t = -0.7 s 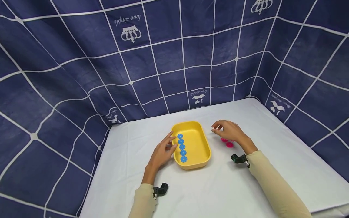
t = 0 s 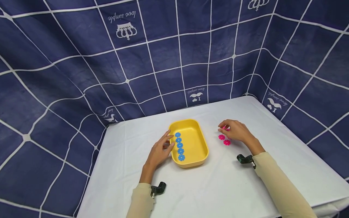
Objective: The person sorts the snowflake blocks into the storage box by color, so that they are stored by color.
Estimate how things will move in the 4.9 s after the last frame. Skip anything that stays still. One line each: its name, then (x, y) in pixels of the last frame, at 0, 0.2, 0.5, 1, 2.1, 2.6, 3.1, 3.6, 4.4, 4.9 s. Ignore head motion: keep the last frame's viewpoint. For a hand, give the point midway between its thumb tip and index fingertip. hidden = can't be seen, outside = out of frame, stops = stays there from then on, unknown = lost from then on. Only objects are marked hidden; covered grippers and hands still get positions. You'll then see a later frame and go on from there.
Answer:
pink snowflake block: (221, 137) (221, 137) (221, 137) (221, 137) (221, 134) (220, 129) (215, 128) (206, 127) (197, 124) (187, 125)
right hand: (219, 130) (220, 131) (223, 135) (222, 138) (222, 136) (221, 131) (216, 130) (207, 128) (197, 125) (187, 126)

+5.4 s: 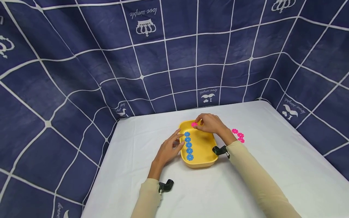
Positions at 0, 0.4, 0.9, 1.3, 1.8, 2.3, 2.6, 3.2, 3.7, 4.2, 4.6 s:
pink snowflake block: (194, 125) (194, 127) (195, 130) (194, 133) stops
right hand: (194, 126) (193, 128) (194, 132) (194, 135) (195, 135) (194, 135) (193, 131) (193, 130) (197, 128) (204, 127) (212, 126)

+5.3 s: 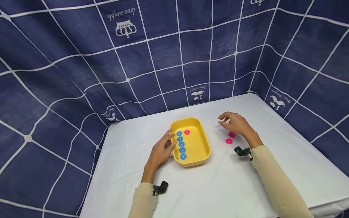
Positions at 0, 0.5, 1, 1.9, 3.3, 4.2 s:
pink snowflake block: (225, 127) (225, 127) (226, 126) (220, 124) (200, 121) (184, 125)
right hand: (218, 121) (227, 124) (227, 127) (222, 125) (200, 122) (183, 127)

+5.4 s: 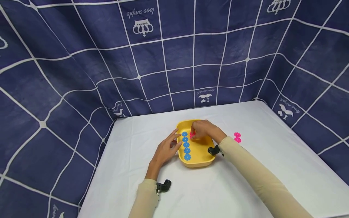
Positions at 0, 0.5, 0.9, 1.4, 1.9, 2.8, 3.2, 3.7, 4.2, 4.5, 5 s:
right hand: (191, 138) (192, 140) (192, 140) (189, 139) (193, 132) (206, 126) (213, 129) (225, 129) (235, 129) (239, 132) (240, 135)

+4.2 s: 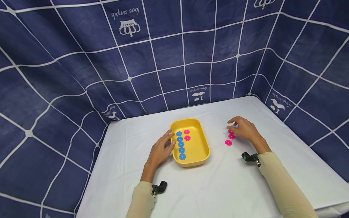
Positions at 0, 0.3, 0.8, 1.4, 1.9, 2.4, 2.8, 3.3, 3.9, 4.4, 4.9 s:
pink snowflake block: (231, 131) (231, 131) (231, 131) (230, 131) (226, 128) (223, 124) (213, 124) (199, 122) (186, 129) (185, 139) (188, 144)
right hand: (228, 126) (232, 129) (233, 132) (231, 133) (228, 130) (224, 126) (214, 125) (199, 125) (186, 131) (184, 140) (186, 144)

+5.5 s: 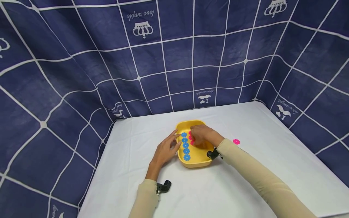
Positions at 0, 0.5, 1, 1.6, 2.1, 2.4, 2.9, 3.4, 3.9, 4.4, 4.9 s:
right hand: (193, 145) (191, 143) (189, 137) (197, 133) (207, 131) (215, 133) (227, 133) (235, 138) (237, 143) stops

